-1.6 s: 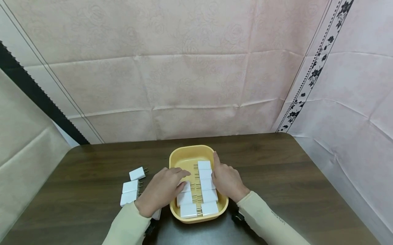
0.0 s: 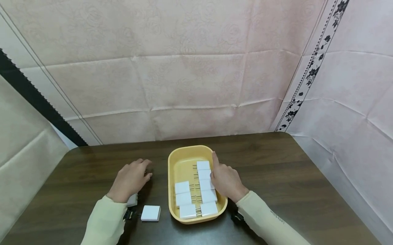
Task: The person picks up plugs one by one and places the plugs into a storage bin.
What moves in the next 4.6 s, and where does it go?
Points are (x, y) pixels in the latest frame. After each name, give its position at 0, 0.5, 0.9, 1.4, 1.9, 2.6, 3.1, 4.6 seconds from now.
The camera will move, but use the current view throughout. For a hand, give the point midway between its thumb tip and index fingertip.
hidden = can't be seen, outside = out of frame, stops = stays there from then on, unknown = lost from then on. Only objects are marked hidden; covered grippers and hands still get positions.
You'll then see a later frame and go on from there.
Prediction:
white plug adapter: (138, 174) (140, 174) (141, 174) (142, 175) (142, 174) (143, 172) (145, 170) (154, 169)
left hand: (150, 170) (141, 175) (141, 176) (142, 177) (143, 176) (144, 175) (147, 173) (156, 169)

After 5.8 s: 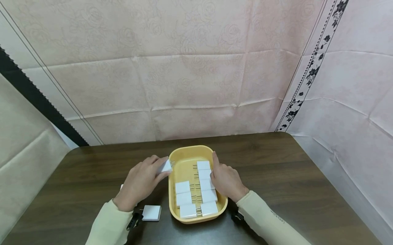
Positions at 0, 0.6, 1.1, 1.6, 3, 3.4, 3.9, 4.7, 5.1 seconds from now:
white plug adapter: (165, 167) (175, 168) (179, 171) (182, 172) (182, 172) (182, 173) stops
left hand: (168, 165) (178, 168) (182, 171) (185, 172) (184, 172) (183, 174) (183, 175) stops

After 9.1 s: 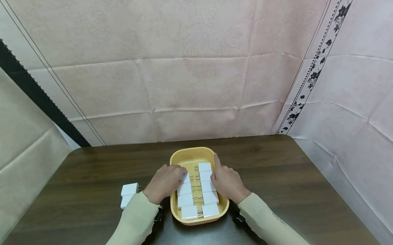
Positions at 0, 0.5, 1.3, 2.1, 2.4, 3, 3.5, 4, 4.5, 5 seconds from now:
left hand: (183, 178) (182, 178) (181, 173) (161, 162) (154, 166) (142, 177) (138, 180) (134, 182) (135, 182) (135, 187)

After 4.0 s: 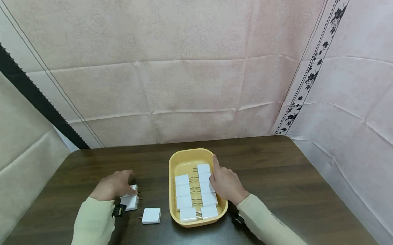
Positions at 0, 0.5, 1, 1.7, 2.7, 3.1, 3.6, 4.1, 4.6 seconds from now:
white plug adapter: (132, 189) (132, 188) (133, 187) (133, 187) (142, 179) (151, 173) (160, 168) (167, 166) (175, 167)
left hand: (133, 184) (134, 184) (134, 189) (132, 191) (142, 183) (151, 175) (161, 168) (169, 166) (176, 167)

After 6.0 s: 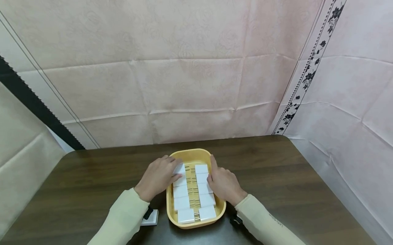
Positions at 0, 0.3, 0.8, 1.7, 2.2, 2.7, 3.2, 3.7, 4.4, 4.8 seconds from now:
left hand: (181, 169) (181, 170) (180, 171) (180, 170) (180, 171) (179, 172) (179, 168) (177, 168) (169, 167) (159, 167)

